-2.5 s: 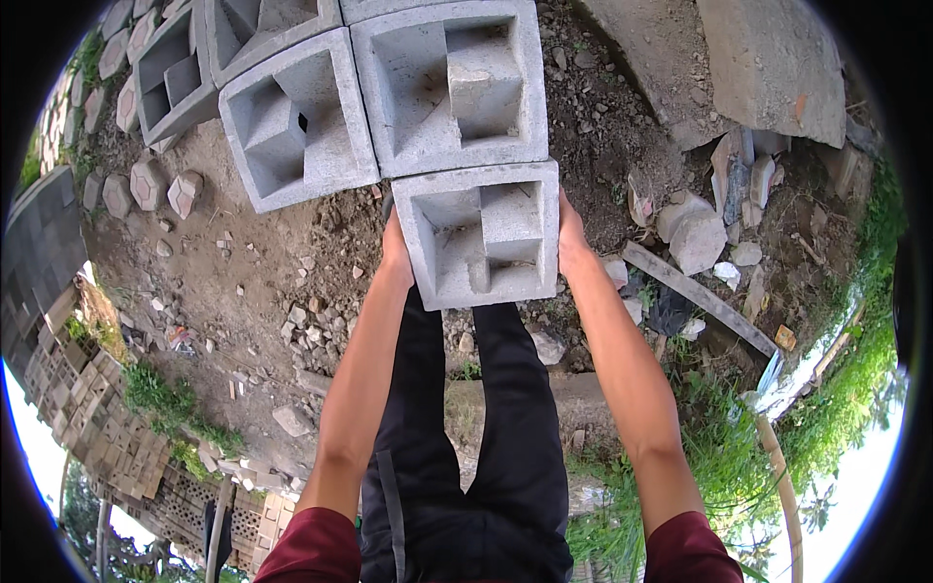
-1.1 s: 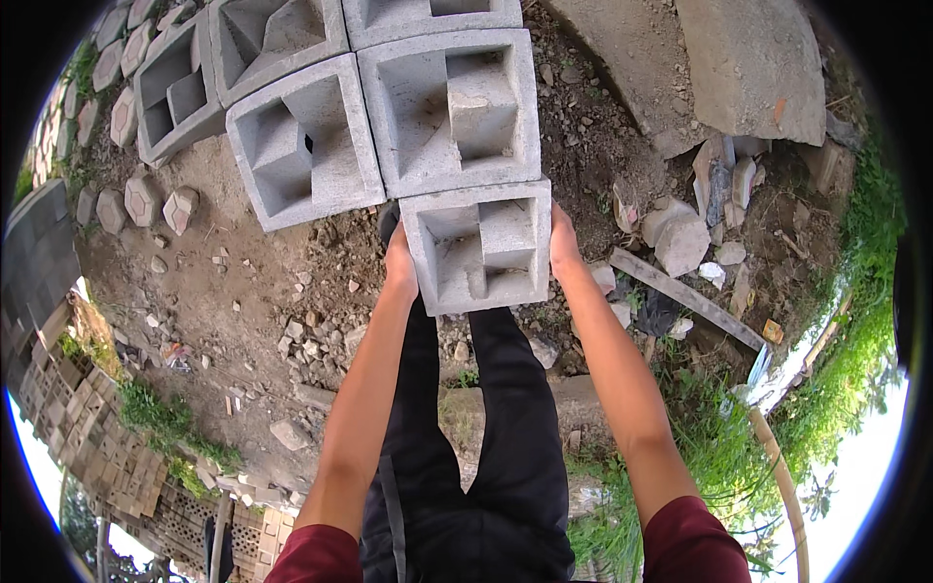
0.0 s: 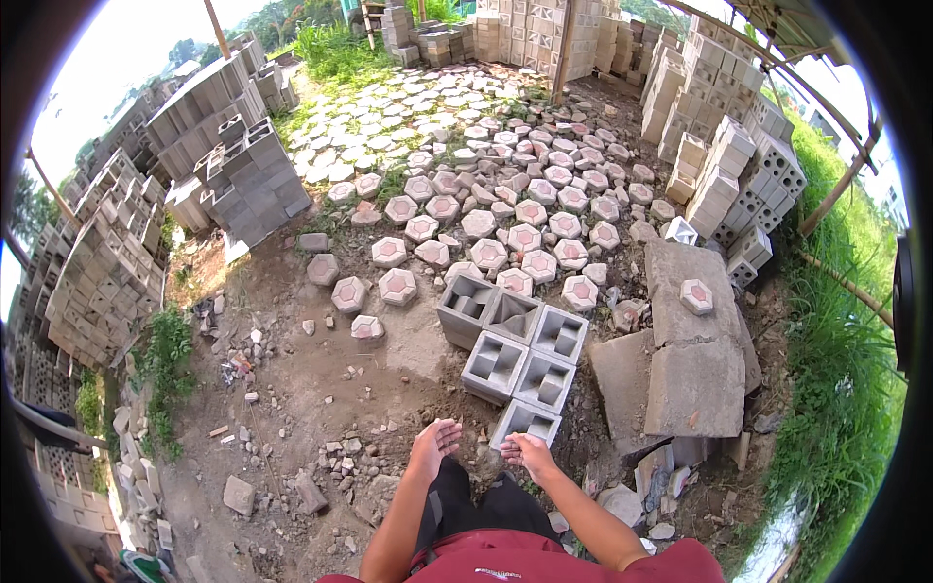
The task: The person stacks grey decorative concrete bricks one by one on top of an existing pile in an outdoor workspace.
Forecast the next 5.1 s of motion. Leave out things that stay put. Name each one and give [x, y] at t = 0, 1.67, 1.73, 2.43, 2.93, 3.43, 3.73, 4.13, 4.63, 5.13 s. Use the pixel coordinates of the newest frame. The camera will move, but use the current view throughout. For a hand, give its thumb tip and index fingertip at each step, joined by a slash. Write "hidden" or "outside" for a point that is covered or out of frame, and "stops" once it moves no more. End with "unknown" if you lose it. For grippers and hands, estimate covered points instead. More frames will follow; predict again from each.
grey square decorative concrete brick: hidden [225, 197] [225, 197] [225, 197] [225, 197] [225, 197] [225, 197] [228, 203] [227, 204] [201, 199]
left hand: [437, 422]/[453, 423] [189, 332]/[197, 329] [187, 328]/[195, 324] [163, 270]/[169, 269] [171, 248]/[177, 247] [175, 202]/[179, 205] [192, 204]/[195, 210] [213, 211]/[221, 221] [217, 210]/[227, 212] [194, 205]/[201, 210]
right hand: [519, 435]/[509, 439] [235, 297]/[236, 305] [229, 294]/[231, 302] [189, 242]/[190, 249] [197, 218]/[198, 223] [202, 197]/[202, 203] [223, 200]/[228, 205] [229, 203]/[239, 208] [229, 210]/[239, 211] [202, 208]/[208, 209]

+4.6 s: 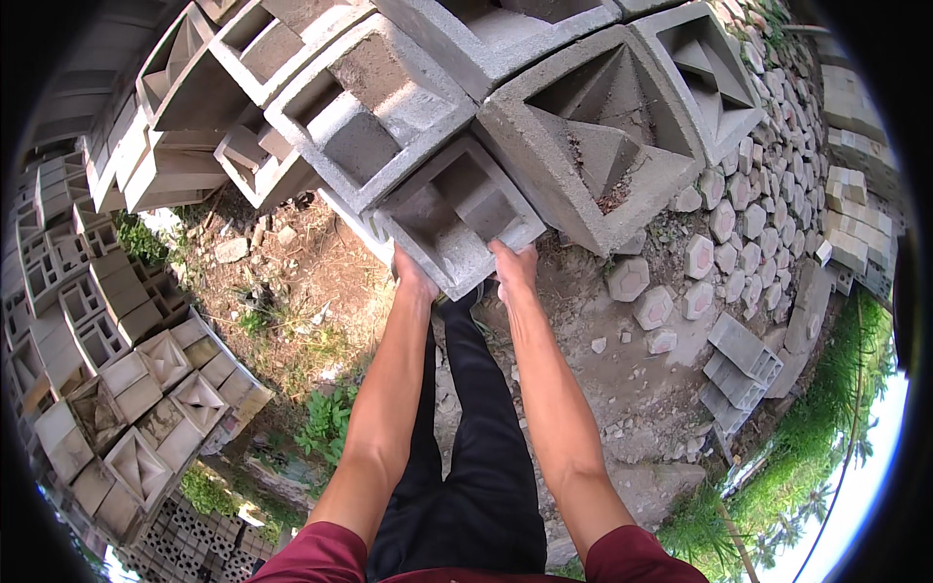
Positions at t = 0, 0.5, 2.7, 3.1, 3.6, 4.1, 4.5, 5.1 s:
grey square decorative concrete brick: [459, 217] [497, 367] [691, 536] [705, 517] [720, 507] [755, 454] [768, 421] [762, 378]
left hand: [400, 228]/[430, 216] [378, 330]/[429, 334] [730, 512]/[714, 512] [736, 492]/[719, 492] [742, 486]/[730, 486] [764, 426]/[756, 431] [767, 395]/[760, 397] [754, 361]/[746, 360]
right hand: [490, 246]/[506, 228] [538, 398]/[545, 375] [653, 554]/[664, 530] [680, 539]/[687, 519] [707, 521]/[711, 504] [755, 472]/[751, 455] [775, 424]/[769, 414] [768, 373]/[761, 368]

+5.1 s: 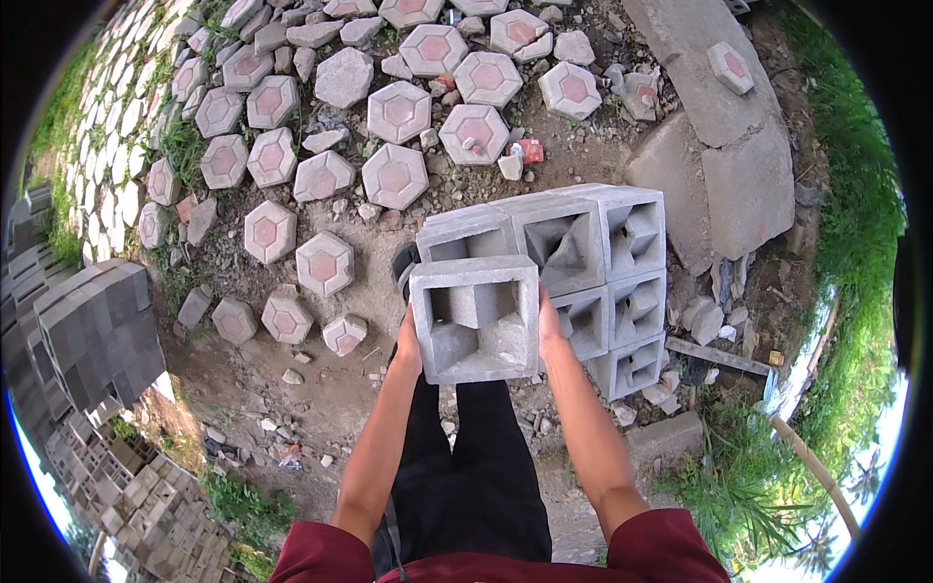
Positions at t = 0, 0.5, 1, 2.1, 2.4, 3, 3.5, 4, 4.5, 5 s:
grey square decorative concrete brick: [475, 321] [471, 302] [472, 295] [452, 281] [449, 284] [449, 279] [447, 282] [459, 277] stops
left hand: [411, 302]/[430, 301] [407, 297]/[424, 295] [407, 292]/[424, 289] [410, 276]/[432, 274] [405, 279]/[427, 276] [408, 278]/[432, 276] [407, 276]/[430, 274] [411, 267]/[426, 262] stops
right hand: [540, 280]/[518, 279] [530, 262]/[518, 275] [526, 256]/[518, 266] [494, 271]/[524, 254] [502, 271]/[523, 252] stops

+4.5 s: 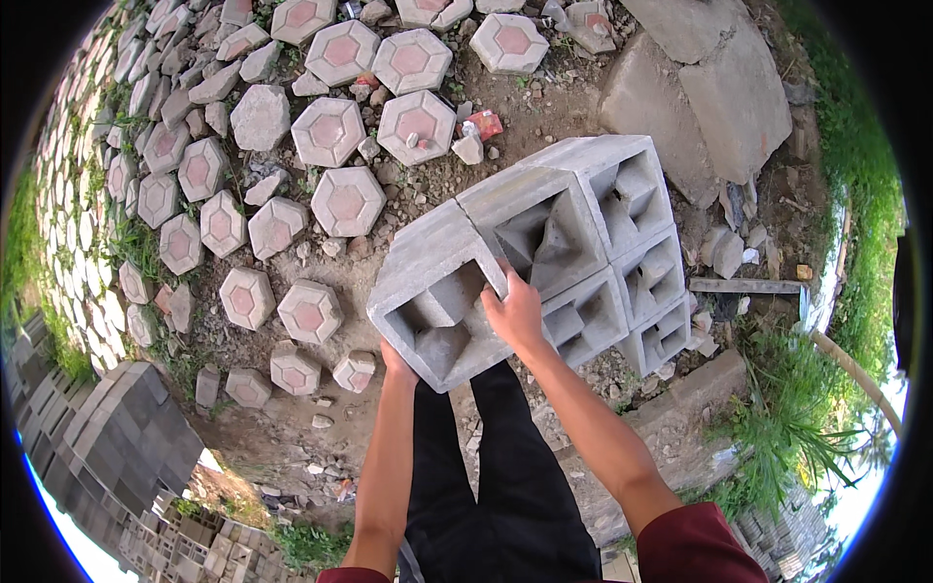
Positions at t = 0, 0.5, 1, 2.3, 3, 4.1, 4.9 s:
left hand: [386, 313]/[405, 296] [378, 313]/[399, 295] [375, 311]/[399, 295] [467, 217]/[464, 232] [462, 321]/[465, 298] outside outside
right hand: [492, 287]/[501, 261] [490, 289]/[500, 262] [484, 293]/[498, 267] [517, 312]/[501, 304] [561, 377]/[545, 358] outside outside

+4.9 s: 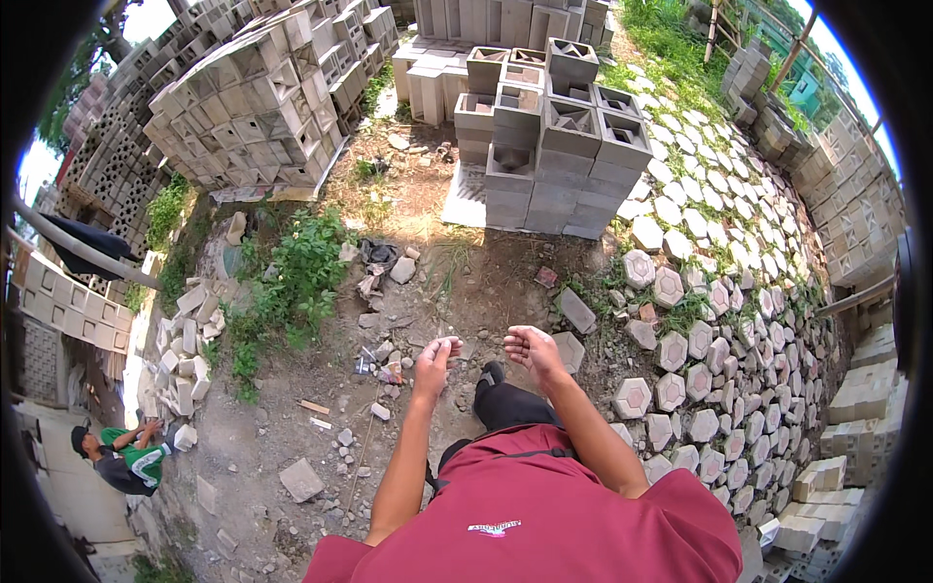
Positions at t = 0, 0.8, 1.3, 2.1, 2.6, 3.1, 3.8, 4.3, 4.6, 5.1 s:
grey square decorative concrete brick: [519, 105] [519, 105] [519, 105] [519, 105] [520, 112] [496, 109] [456, 108] [424, 151] [462, 182] [474, 291]
left hand: [445, 346]/[454, 343] [436, 153]/[446, 159] [455, 88]/[462, 96] [490, 91]/[491, 102] [499, 100]/[496, 112] [488, 98]/[484, 112] [488, 91]/[484, 114] [484, 139]/[465, 163] [534, 178]/[505, 208] [563, 318]/[521, 337]
right hand: [523, 332]/[512, 334] [502, 168]/[500, 178] [516, 115]/[511, 124] [514, 108]/[529, 133] [509, 131]/[520, 144] [486, 123]/[498, 135] [453, 137]/[464, 156] [392, 209]/[412, 207] [408, 240]/[436, 242] [392, 342]/[427, 350]

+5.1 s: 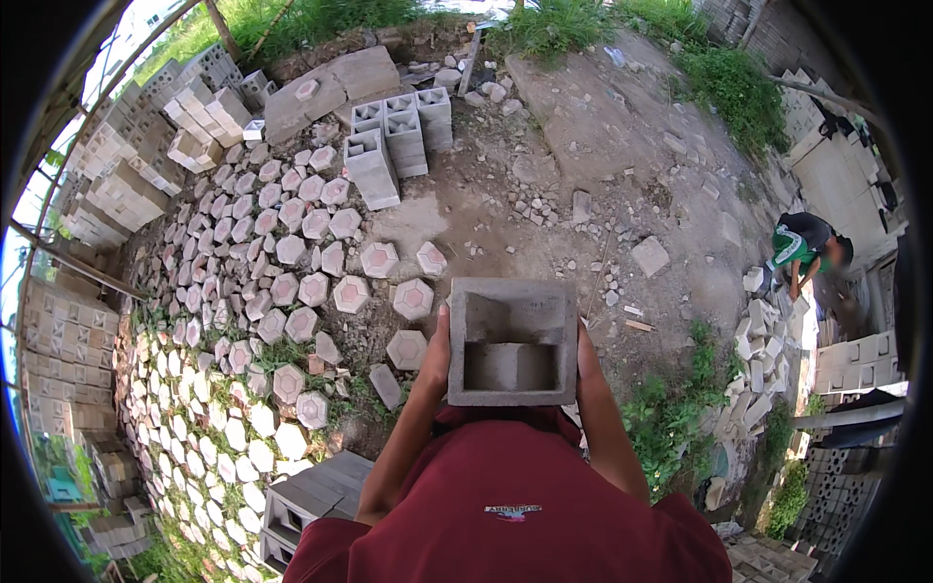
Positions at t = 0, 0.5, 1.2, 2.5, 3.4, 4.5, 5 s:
grey square decorative concrete brick: [512, 343] [512, 172] [443, 81] [378, 107] [363, 125] stops
left hand: [440, 307]/[473, 311] [455, 164]/[481, 169] [405, 85]/[423, 89] [349, 134]/[348, 140] [344, 140]/[351, 153] [336, 134]/[348, 144] [340, 126]/[344, 140]
right hand: [579, 312]/[549, 311] [560, 152]/[538, 162] [468, 85]/[470, 84] [393, 99]/[390, 102] [373, 115]/[362, 120] [388, 114]/[390, 126] [371, 118]/[384, 126]

